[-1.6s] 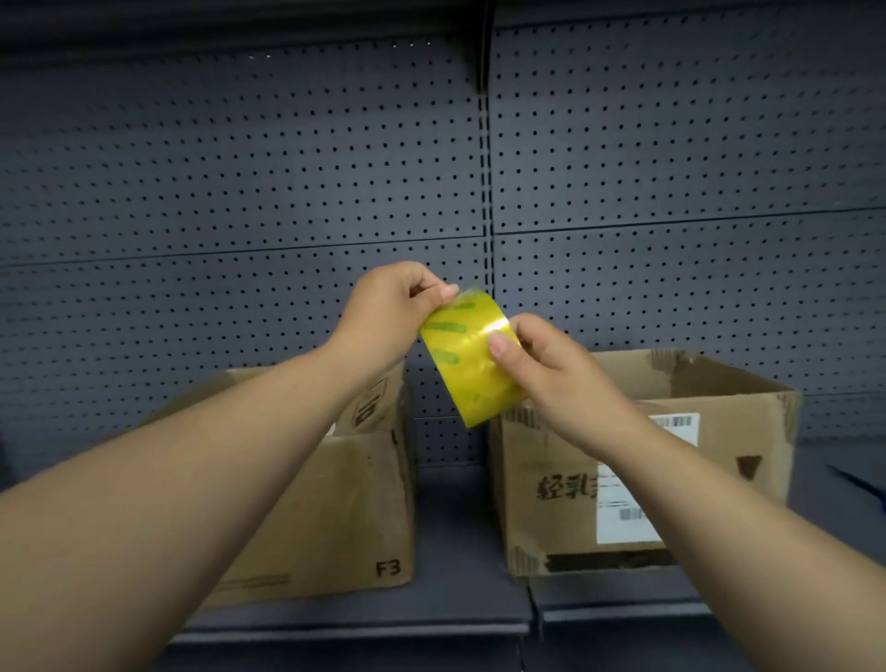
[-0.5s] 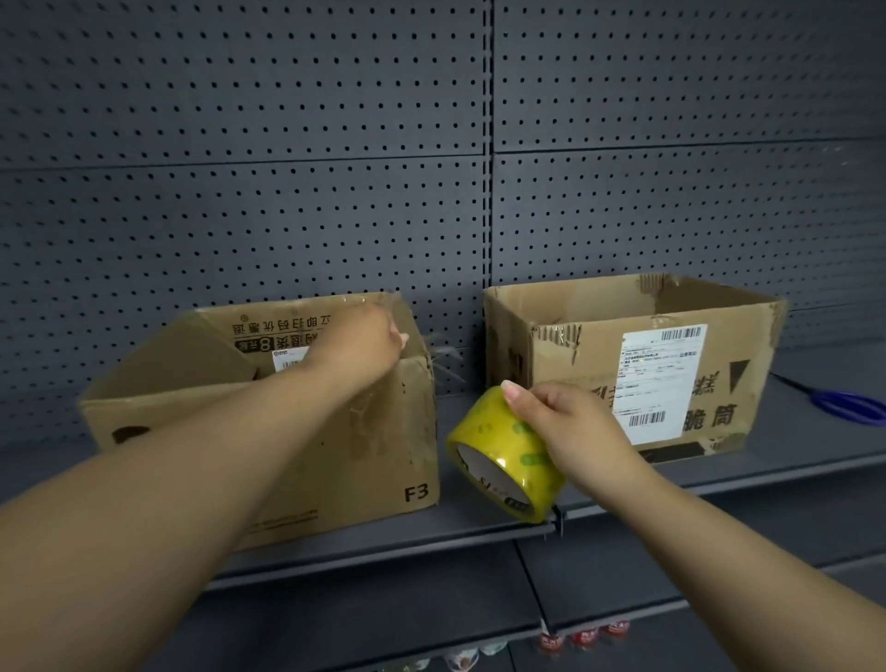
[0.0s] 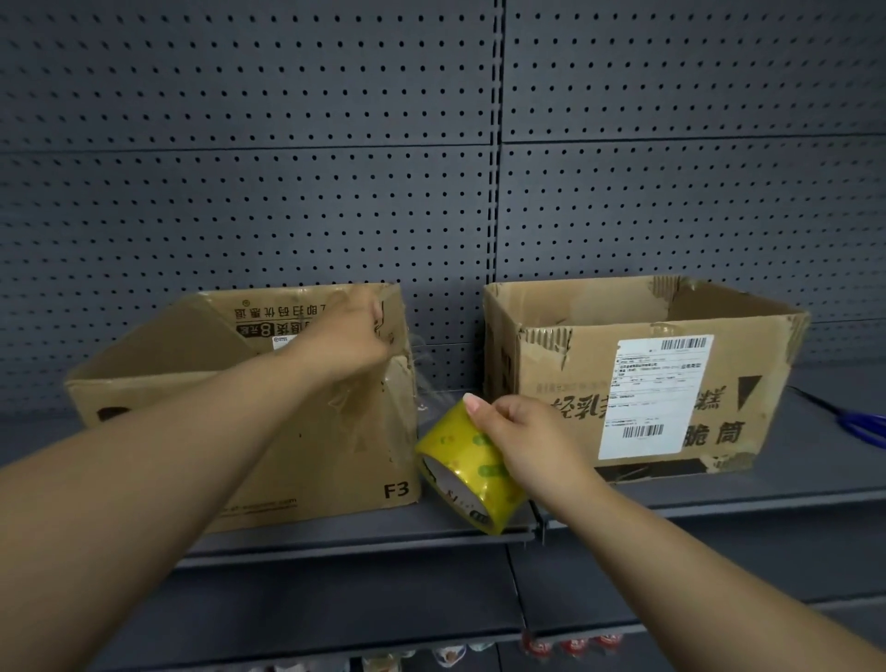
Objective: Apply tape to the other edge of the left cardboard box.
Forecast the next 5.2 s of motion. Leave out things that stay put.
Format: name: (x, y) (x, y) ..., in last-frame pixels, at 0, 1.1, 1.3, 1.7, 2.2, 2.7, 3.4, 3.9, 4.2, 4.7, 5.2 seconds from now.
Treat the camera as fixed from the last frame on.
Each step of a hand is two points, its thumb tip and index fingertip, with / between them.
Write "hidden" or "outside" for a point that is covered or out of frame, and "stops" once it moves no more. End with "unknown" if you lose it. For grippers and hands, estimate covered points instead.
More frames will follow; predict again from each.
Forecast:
yellow packing tape roll: (473, 467) (455, 462) (457, 461) (459, 496) (451, 502) (451, 498) (449, 499) (449, 499) (448, 500) (441, 498) (440, 503)
left hand: (387, 343)/(379, 323) (435, 377)/(403, 372) (429, 372)/(402, 373) (418, 367)/(406, 369) (406, 371)/(443, 369) (422, 396)/(407, 387) (389, 401)/(405, 409) (414, 401)/(416, 384) (409, 407)/(430, 357) (407, 403)/(413, 374) (408, 402)/(411, 376)
right hand: (462, 391)/(502, 436) (446, 391)/(470, 439) (427, 473)/(462, 402) (440, 484)/(446, 412) (409, 471)/(408, 429) (413, 471)/(406, 431) (414, 472)/(407, 430) (417, 474)/(407, 428) (417, 474)/(407, 428) (427, 505)/(436, 430) (429, 483)/(416, 429)

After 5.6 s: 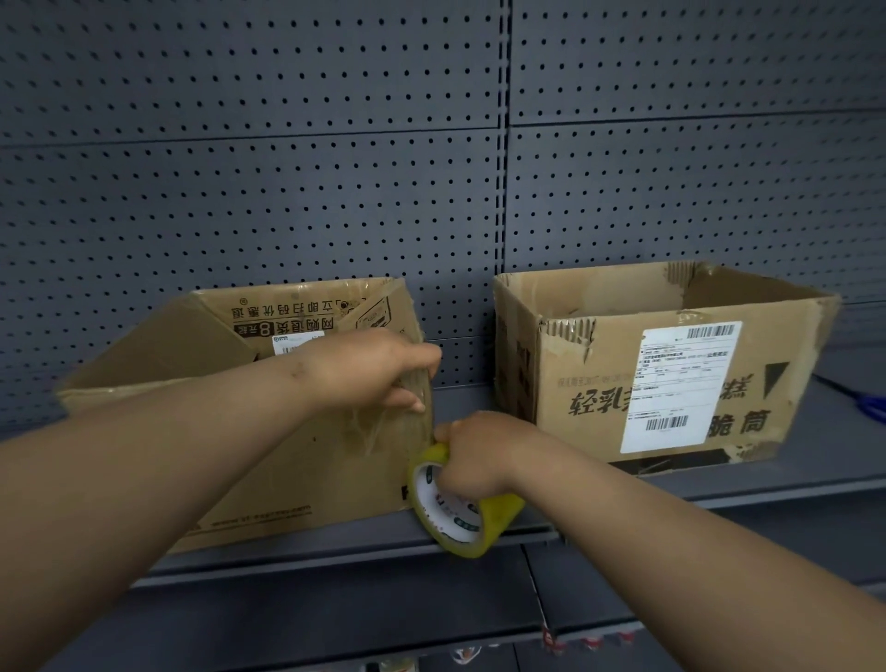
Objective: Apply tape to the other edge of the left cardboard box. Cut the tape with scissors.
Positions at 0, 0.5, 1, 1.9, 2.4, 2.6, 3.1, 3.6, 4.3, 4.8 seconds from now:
yellow packing tape roll: (465, 502) (464, 503) (468, 504) hidden hidden hidden (572, 500) (525, 511) (474, 531) (462, 533)
blue-handled scissors: (864, 402) (864, 402) (864, 402) (864, 402) (874, 399) (872, 401) (831, 217) (652, 412) (565, 443) (532, 443)
left hand: (426, 403)/(422, 377) (438, 368)/(408, 372) (450, 326)/(443, 283) (821, 271)/(764, 258) (824, 274)/(756, 265) (812, 271)/(745, 260) (649, 286)/(597, 277) (446, 426)/(436, 469) (441, 470)/(448, 464) (445, 463)/(457, 476)
right hand: (446, 470)/(434, 442) (437, 479)/(456, 406) (467, 461)/(486, 392) outside outside outside (803, 217)/(810, 230) (604, 433)/(642, 428) (521, 454)/(546, 453) (496, 461)/(552, 463)

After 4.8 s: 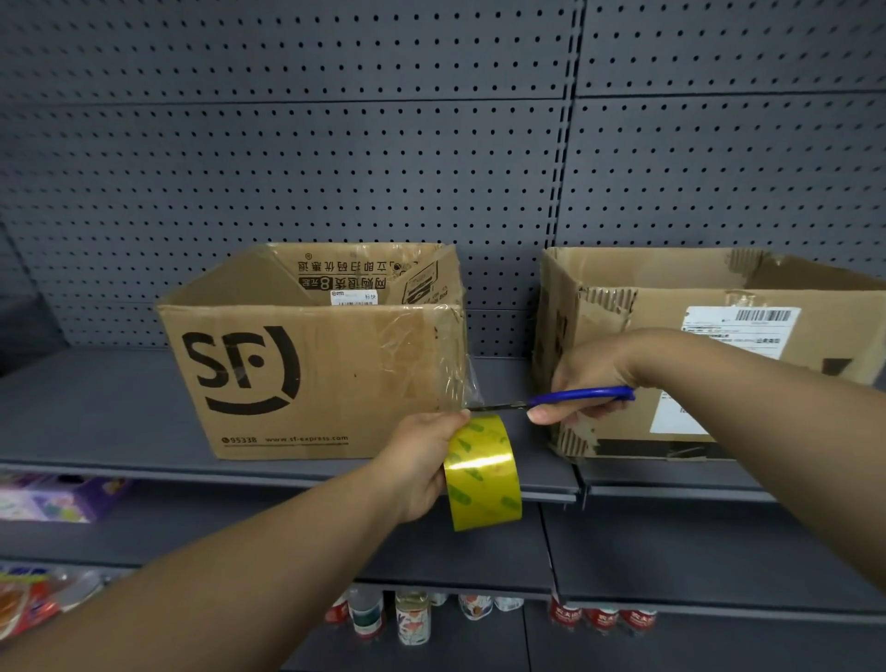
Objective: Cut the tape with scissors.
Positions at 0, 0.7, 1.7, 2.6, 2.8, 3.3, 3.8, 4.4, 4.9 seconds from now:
yellow packing tape roll: (480, 472) (474, 474) (542, 498) outside outside outside outside outside outside
blue-handled scissors: (556, 400) (542, 396) (586, 373) outside outside outside stops
left hand: (473, 414)/(483, 427) (472, 413)/(481, 426) (553, 425)/(558, 428) outside outside outside outside outside outside
right hand: (520, 414)/(575, 426) (499, 412)/(552, 430) (549, 395)/(601, 406) outside outside outside outside outside outside

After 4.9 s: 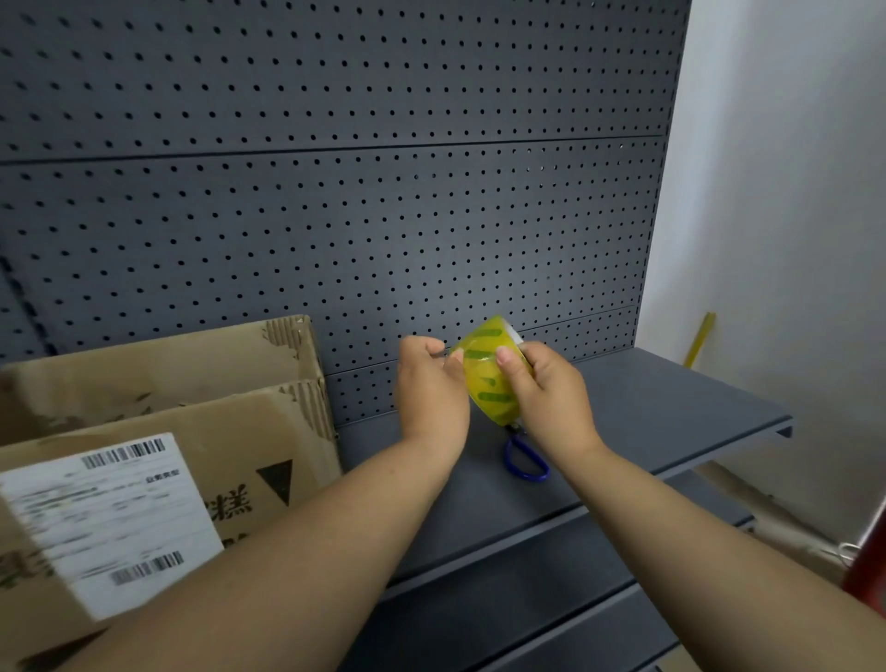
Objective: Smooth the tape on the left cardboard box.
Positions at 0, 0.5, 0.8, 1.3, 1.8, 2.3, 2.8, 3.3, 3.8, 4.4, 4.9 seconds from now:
yellow packing tape roll: (493, 370) (450, 424) (442, 450) (444, 462) stops
left hand: (455, 345)/(440, 343) (395, 289)/(384, 275) (184, 265)/(182, 264) outside outside outside outside outside outside outside outside
right hand: (499, 345)/(503, 374) (422, 422)/(446, 418) (403, 448)/(437, 444) outside outside outside outside outside outside outside outside

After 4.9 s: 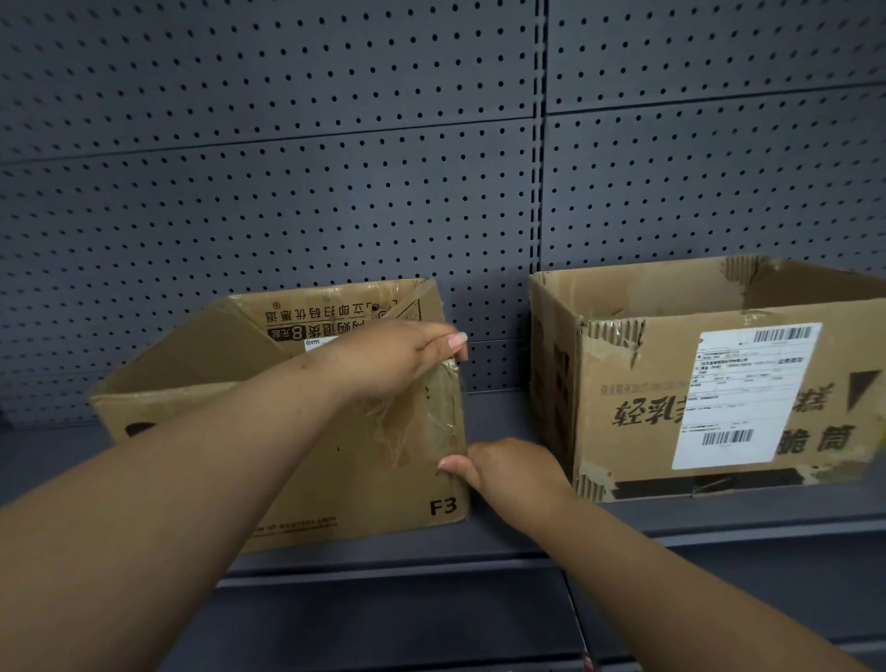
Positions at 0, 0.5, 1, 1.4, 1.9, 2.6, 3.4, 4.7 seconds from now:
open cardboard box with SF logo: (298, 418) (299, 418) (298, 419) (295, 419) (299, 417) (297, 417) (314, 435) (278, 461)
left hand: (465, 335)/(468, 357) (464, 336)/(470, 354) (452, 297)/(473, 319) (448, 299)/(463, 316) (466, 332)/(463, 323) (469, 326)/(458, 327) (429, 450)/(428, 316) (121, 418)/(198, 404)
right hand: (437, 458)/(472, 465) (435, 475)/(478, 477) (430, 383)/(457, 386) (420, 346)/(436, 347) (432, 428)/(465, 417) (439, 460)/(477, 473) (572, 348)/(616, 394) (251, 472)/(271, 438)

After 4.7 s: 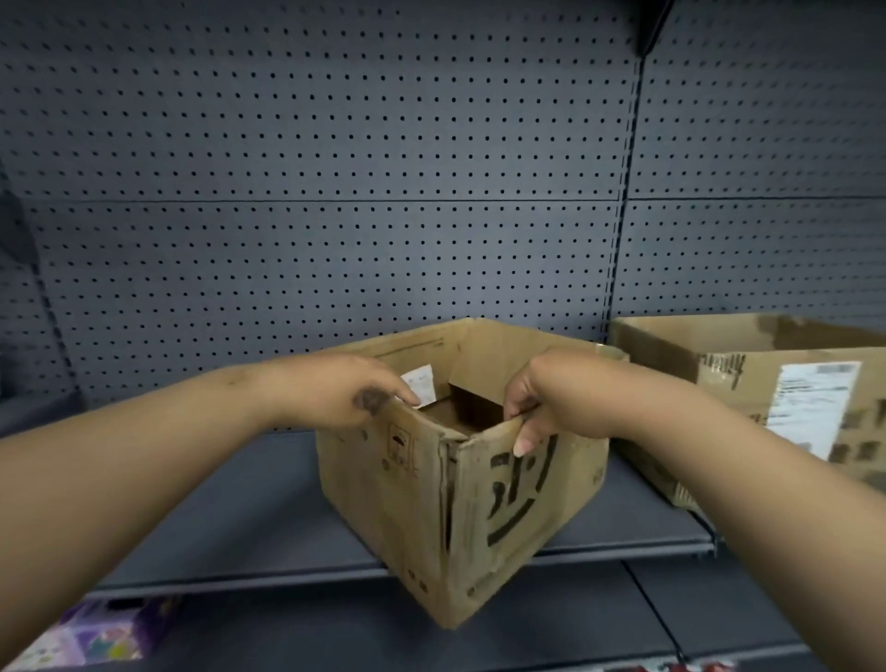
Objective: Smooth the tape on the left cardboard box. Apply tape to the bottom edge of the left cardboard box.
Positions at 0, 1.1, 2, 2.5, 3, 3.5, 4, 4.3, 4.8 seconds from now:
open cardboard box with SF logo: (468, 457) (552, 430) (552, 430) (545, 430) (522, 436) (465, 419) stops
left hand: (369, 413)/(428, 404) (410, 401)/(419, 368) (416, 476)/(410, 366) (418, 456)/(406, 372) (420, 364)/(418, 366) (732, 312)/(677, 326) outside/(821, 332) outside/(818, 343) outside
right hand: (506, 451)/(503, 430) (426, 411)/(439, 395) (421, 403)/(432, 382) (419, 398)/(428, 382) (442, 390)/(440, 347) (861, 304)/(843, 291) outside outside outside

